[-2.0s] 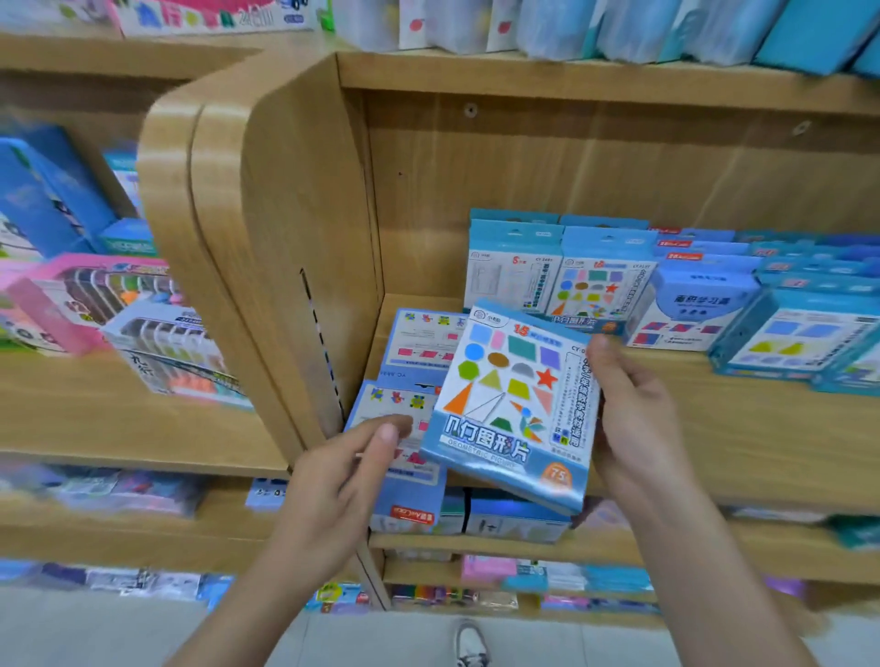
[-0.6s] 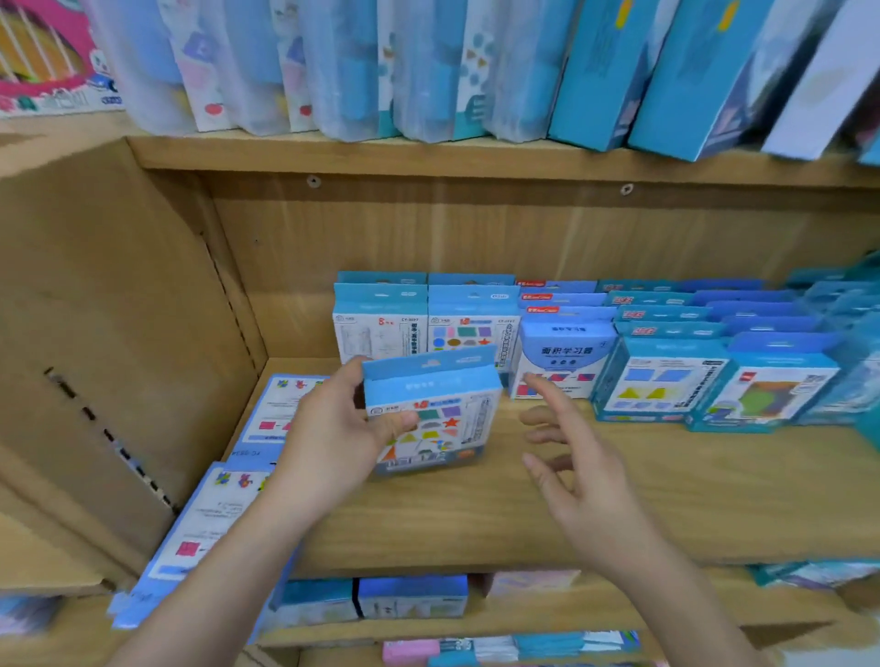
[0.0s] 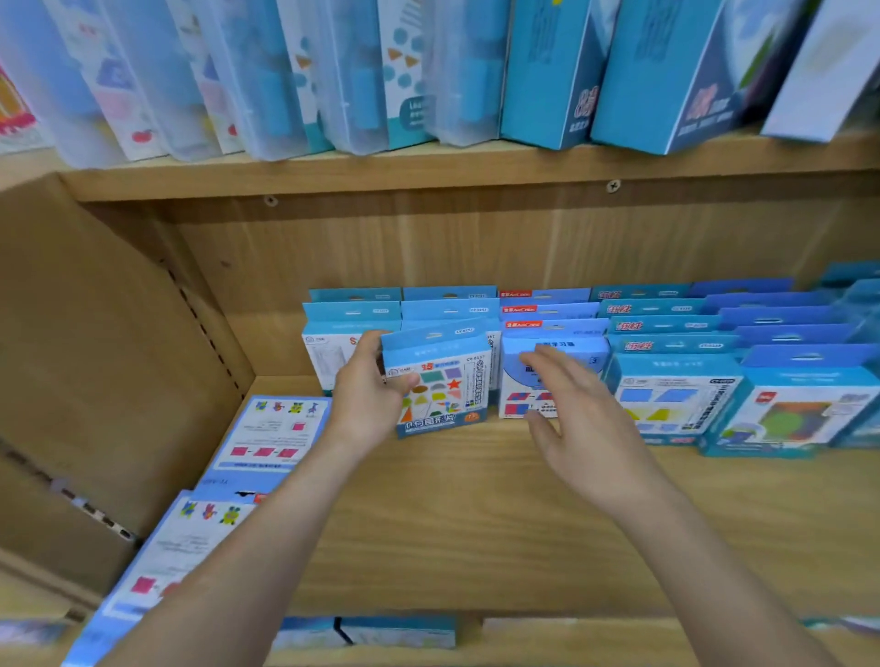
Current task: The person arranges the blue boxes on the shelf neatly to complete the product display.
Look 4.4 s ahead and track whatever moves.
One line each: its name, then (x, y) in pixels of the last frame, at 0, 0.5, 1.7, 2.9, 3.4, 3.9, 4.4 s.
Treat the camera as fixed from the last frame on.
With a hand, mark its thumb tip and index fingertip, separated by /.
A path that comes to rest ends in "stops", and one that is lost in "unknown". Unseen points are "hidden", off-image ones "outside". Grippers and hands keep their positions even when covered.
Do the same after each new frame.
blue geometric shapes box: (437, 378) (451, 374) (458, 373) (445, 373) stops
blue and white area learning kit box: (179, 557) (179, 557) (179, 557) (198, 594) (276, 515) (370, 531) (508, 502)
left hand: (417, 377)/(403, 343) (427, 366)/(393, 314) (444, 386)/(431, 326) (111, 593)/(144, 558) (157, 552)/(195, 489) (296, 567)/(293, 504) (475, 536)/(470, 478)
right hand: (531, 407)/(522, 350) (559, 367)/(533, 304) (539, 362)/(531, 310) (178, 656)/(164, 554) (267, 540)/(288, 495) (389, 551)/(441, 474) (547, 526)/(580, 435)

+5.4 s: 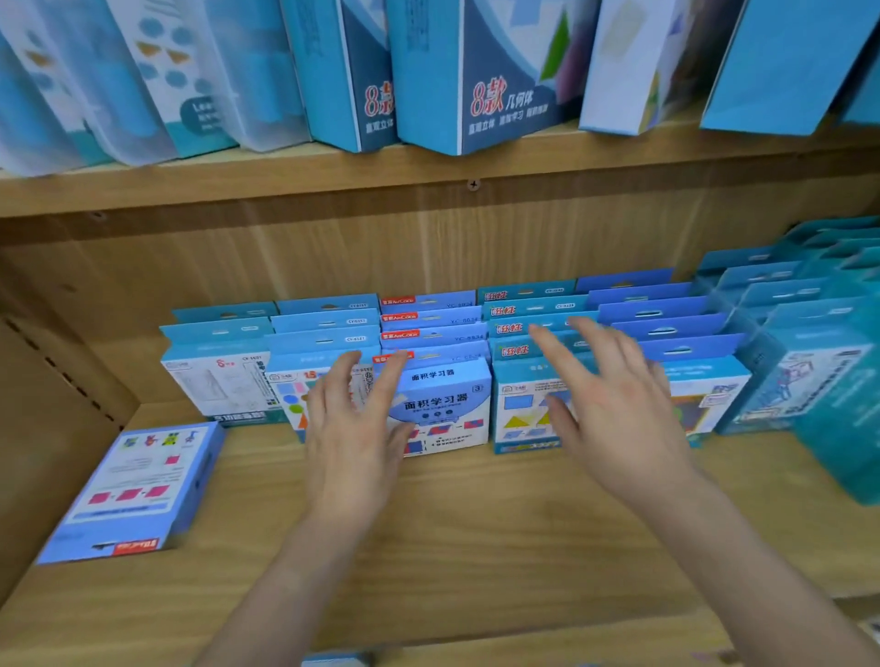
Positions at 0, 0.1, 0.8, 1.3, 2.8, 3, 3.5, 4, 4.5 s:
blue and white area learning kit box: (435, 406) (436, 405) (442, 403) (449, 398) (441, 386) stops
blue and white area learning kit box: (135, 485) (135, 485) (135, 485) (135, 485) (135, 485) (135, 485) (152, 481) (90, 564) (85, 571)
left hand: (406, 427)/(395, 351) (409, 433)/(405, 364) (413, 434)/(411, 372) (473, 415)/(479, 355) (448, 448)/(459, 418) (285, 502)/(297, 483) (162, 530)/(139, 468) outside/(6, 568) outside/(0, 510)
right hand: (555, 399)/(545, 320) (554, 400)/(552, 318) (554, 390)/(549, 326) (575, 368)/(587, 298) (578, 376)/(576, 357) (464, 408)/(454, 403) (255, 522)/(242, 509) (50, 611)/(53, 517) (23, 540)/(102, 473)

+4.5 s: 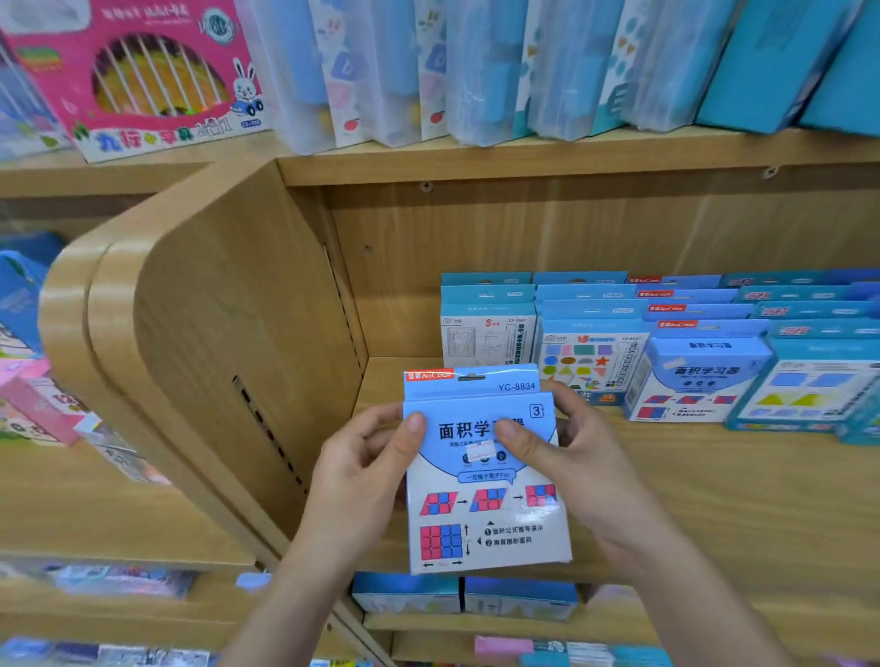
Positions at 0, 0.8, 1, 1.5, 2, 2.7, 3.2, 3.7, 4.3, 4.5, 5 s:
blue and white area learning kit box: (484, 470) (664, 438) (718, 447) (796, 434) (767, 402) (770, 389) (787, 386) (809, 385) (824, 366) (835, 382) (835, 382)
left hand: (421, 422)/(426, 413) (576, 441)/(585, 399) (610, 449)/(633, 409) (687, 420)/(716, 379) (677, 391)/(678, 348) (688, 397)/(662, 327) (688, 387)/(681, 321) (721, 429)/(754, 326) (772, 431)/(788, 321) (852, 419)/(861, 329) (862, 410)/outside
right hand: (499, 431)/(503, 392) (682, 470)/(761, 372) (732, 472)/(749, 392) (836, 390)/(853, 313) (789, 380)/(779, 342) (793, 380)/(784, 348) (775, 387)/(787, 356) (791, 402)/(831, 327) (844, 380)/(875, 305) outside outside

